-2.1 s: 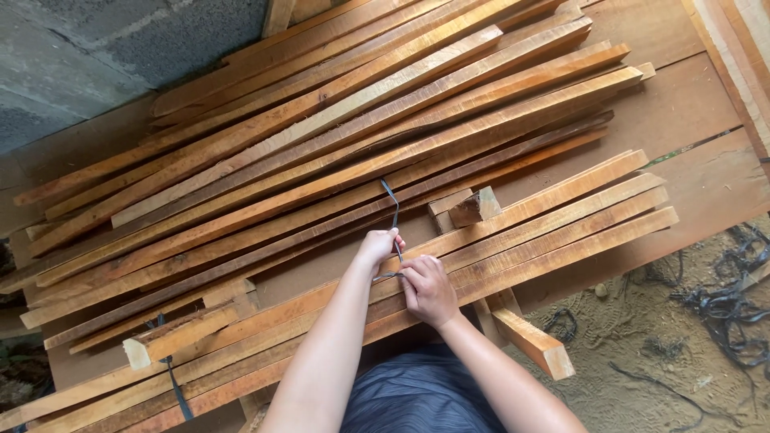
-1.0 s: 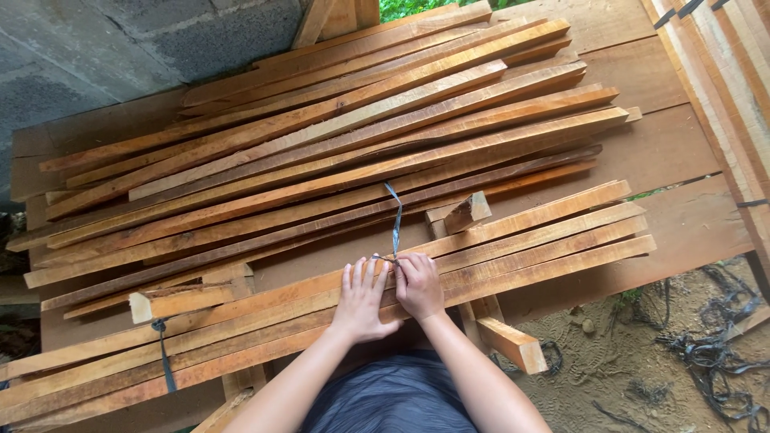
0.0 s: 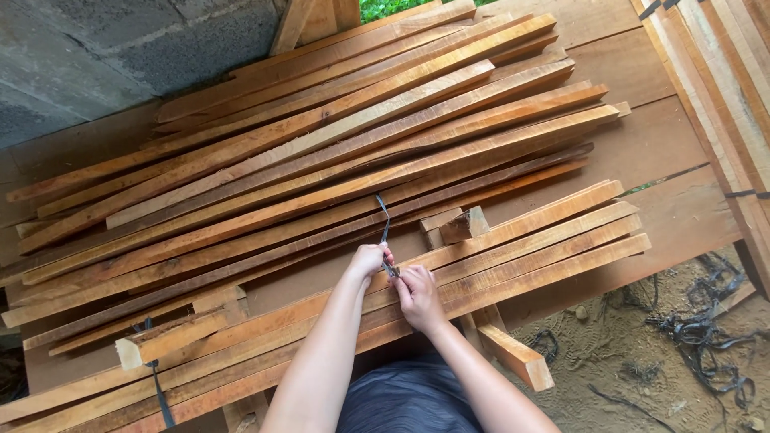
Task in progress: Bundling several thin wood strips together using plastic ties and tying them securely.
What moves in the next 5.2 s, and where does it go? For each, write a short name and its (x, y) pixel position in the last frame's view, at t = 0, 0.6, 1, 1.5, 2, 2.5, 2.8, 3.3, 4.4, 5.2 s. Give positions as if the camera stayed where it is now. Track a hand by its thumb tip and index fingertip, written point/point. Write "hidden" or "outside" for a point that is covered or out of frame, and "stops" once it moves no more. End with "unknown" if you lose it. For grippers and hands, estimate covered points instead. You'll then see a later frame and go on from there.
left hand: (386, 242)/(392, 255) (377, 247)/(382, 251) (375, 245)/(376, 246) (383, 259)/(394, 253) (381, 260)/(383, 259) (383, 260)/(381, 259) (387, 264)/(384, 261) (386, 258)/(389, 260) (388, 244)/(383, 248) (386, 233)/(389, 238)
right hand: (396, 281)/(394, 285) (390, 262)/(385, 257) (378, 266)/(384, 259) (387, 255)/(383, 252) (385, 251)/(387, 260) (386, 266)/(385, 256) (390, 262)/(387, 256) (389, 266)/(392, 272) (388, 289)/(398, 301) (384, 278)/(393, 290)

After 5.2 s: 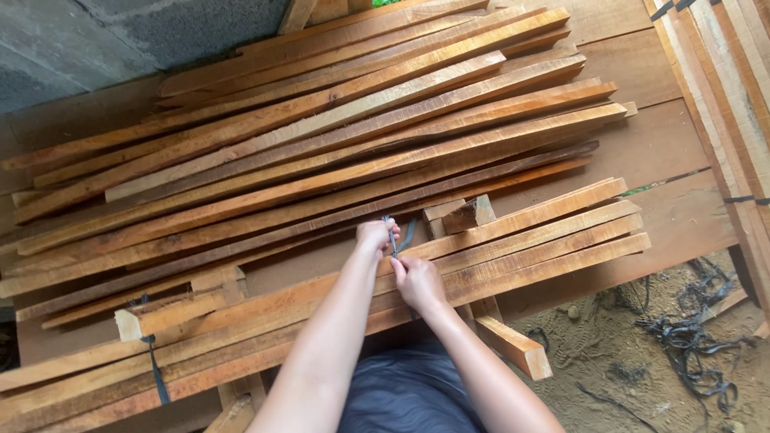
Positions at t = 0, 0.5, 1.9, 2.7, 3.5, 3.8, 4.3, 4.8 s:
bundle of thin wood strips: (322, 310) (329, 303) (341, 310) (341, 303) (343, 308) (352, 301) (346, 316) (351, 342)
dark plastic tie: (393, 247) (397, 255) (406, 244) (414, 254) (414, 248) (423, 240) (425, 261) (452, 334)
left hand: (393, 218)/(396, 224) (392, 215)/(396, 220) (402, 252)/(403, 251) (380, 338)/(367, 282) (360, 327)/(361, 322) (339, 349)/(350, 347) (337, 366)/(344, 348) (336, 347)/(341, 340)
right hand: (394, 260)/(401, 273) (393, 300)/(401, 306) (398, 215)/(401, 220) (406, 295)/(424, 255) (343, 271)/(351, 249) (331, 270)/(363, 263) (319, 296)/(357, 288) (343, 371)/(369, 340)

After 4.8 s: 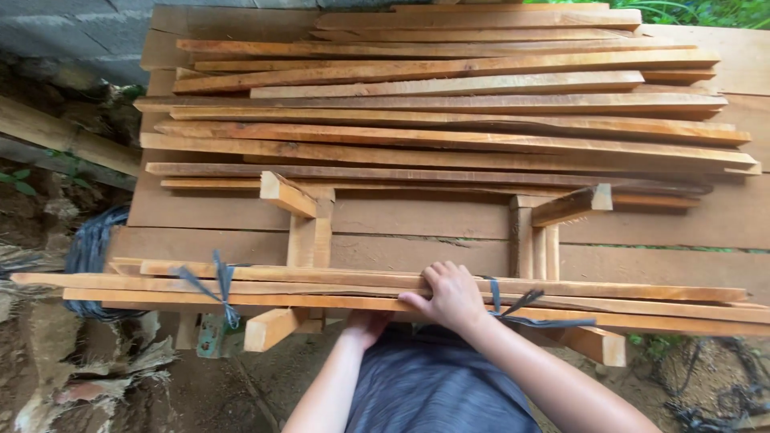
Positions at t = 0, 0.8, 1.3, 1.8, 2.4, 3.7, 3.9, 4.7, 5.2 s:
bundle of thin wood strips: (391, 295) (391, 293) (399, 287) (395, 283) (398, 284) (396, 289) (396, 289) (380, 302) (366, 295)
dark plastic tie: (499, 310) (499, 303) (489, 294) (491, 290) (492, 297) (530, 300) (529, 299) (498, 293) hidden
left hand: (374, 296)/(379, 292) (548, 266)/(535, 261) (553, 269)/(520, 270) (557, 268)/(507, 264) (558, 267)/(515, 261) (419, 311)/(428, 274) (418, 309)/(425, 275) (178, 311)/(142, 308) (232, 291)/(252, 275)
right hand: (403, 296)/(430, 282) (538, 317)/(509, 313) (555, 286)/(512, 279) (559, 278)/(517, 275) (564, 285)/(523, 277) (454, 320)/(471, 286) (453, 322)/(468, 288) (273, 278)/(282, 255) (224, 276)/(243, 267)

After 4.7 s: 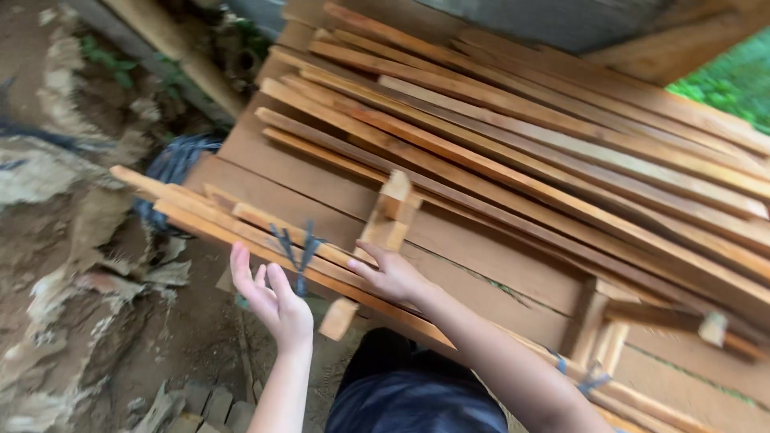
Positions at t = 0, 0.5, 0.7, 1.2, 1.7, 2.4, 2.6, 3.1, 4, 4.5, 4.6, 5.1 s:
bundle of thin wood strips: (427, 325) (400, 304) (401, 307) (392, 302) (411, 308) (424, 324) (422, 321) (420, 312) (426, 300) (445, 301) (442, 293) (451, 292)
dark plastic tie: (575, 379) hidden hidden hidden (538, 385) (541, 389) (541, 389) (538, 383) (525, 335) (527, 329) (528, 327) (534, 302)
left hand: (274, 266)/(241, 247) (292, 253)/(314, 245) (292, 255)/(312, 246) (278, 248)/(301, 238) (331, 322)/(342, 322) (432, 320)/(437, 328) (434, 322)/(442, 329) (427, 315)/(437, 321) (422, 311)/(425, 312) (504, 324)/(503, 294) (515, 313)/(510, 275) (515, 302)/(510, 278)
right hand: (351, 264)/(359, 243) (297, 239)/(309, 234) (302, 242)/(313, 229) (298, 221)/(300, 224) (402, 257)/(406, 252) (456, 307)/(457, 317) (445, 302)/(449, 316) (442, 288)/(436, 315) (447, 290)/(470, 281) (522, 328)/(532, 313) (534, 321)/(549, 309) (535, 305)/(563, 297)

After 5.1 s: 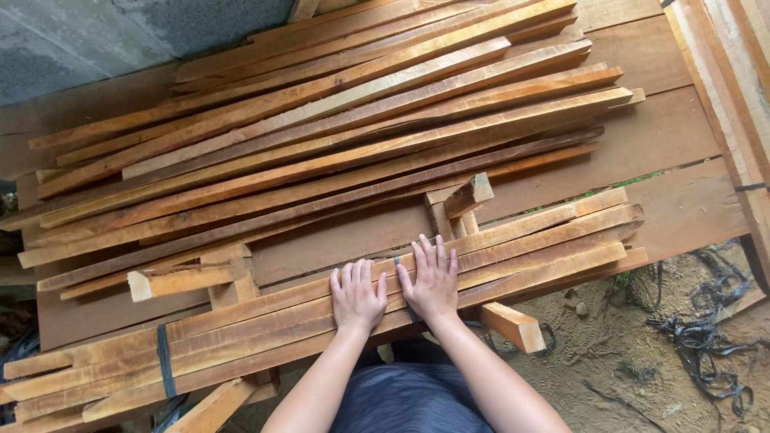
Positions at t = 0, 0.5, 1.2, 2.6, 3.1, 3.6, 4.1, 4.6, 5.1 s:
bundle of thin wood strips: (325, 315) (329, 309) (334, 327) (326, 319) (322, 325) (314, 322) (304, 338) (288, 340) (276, 337)
dark plastic tie: (398, 265) (411, 283) (417, 308) (417, 314) (419, 324) (388, 289) (367, 289) hidden hidden
left hand: (384, 277)/(368, 261) (393, 256)/(380, 256) (451, 260)/(422, 256) (366, 342)/(365, 294) (385, 343)/(362, 303) (116, 394)/(88, 394) (163, 400)/(199, 378) (171, 400)/(204, 375) (160, 404)/(187, 392)
right hand: (400, 268)/(418, 241) (447, 304)/(440, 307) (458, 282)/(450, 284) (345, 273)/(380, 269) (348, 286)/(375, 270) (197, 337)/(202, 312) (158, 358)/(197, 331) (165, 356)/(202, 328) (153, 352)/(163, 322)

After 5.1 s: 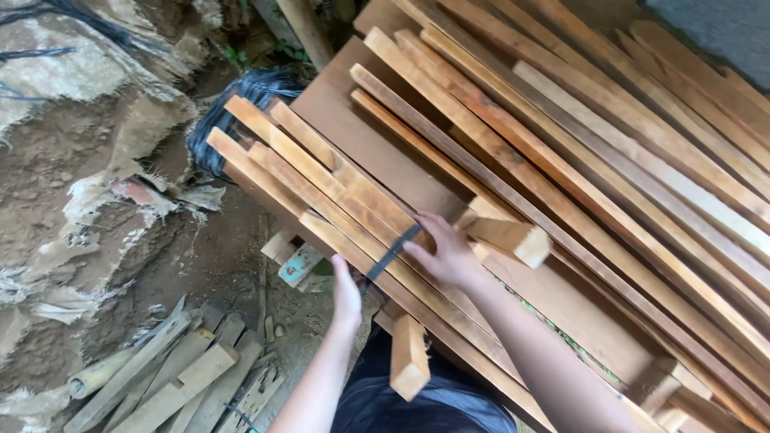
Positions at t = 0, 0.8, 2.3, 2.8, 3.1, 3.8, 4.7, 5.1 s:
bundle of thin wood strips: (487, 339) (507, 345) (535, 416) outside (522, 384) (524, 397) (499, 399) (479, 392)
left hand: (336, 257)/(341, 256) (482, 379)/(485, 368) (531, 427)/(578, 410) outside/(582, 400) outside/(649, 430) outside (453, 374)/(450, 399) (441, 349)/(456, 342)
right hand: (408, 244)/(420, 219) (536, 351)/(551, 324) outside outside outside outside (510, 383)/(518, 349) (477, 372)/(466, 358)

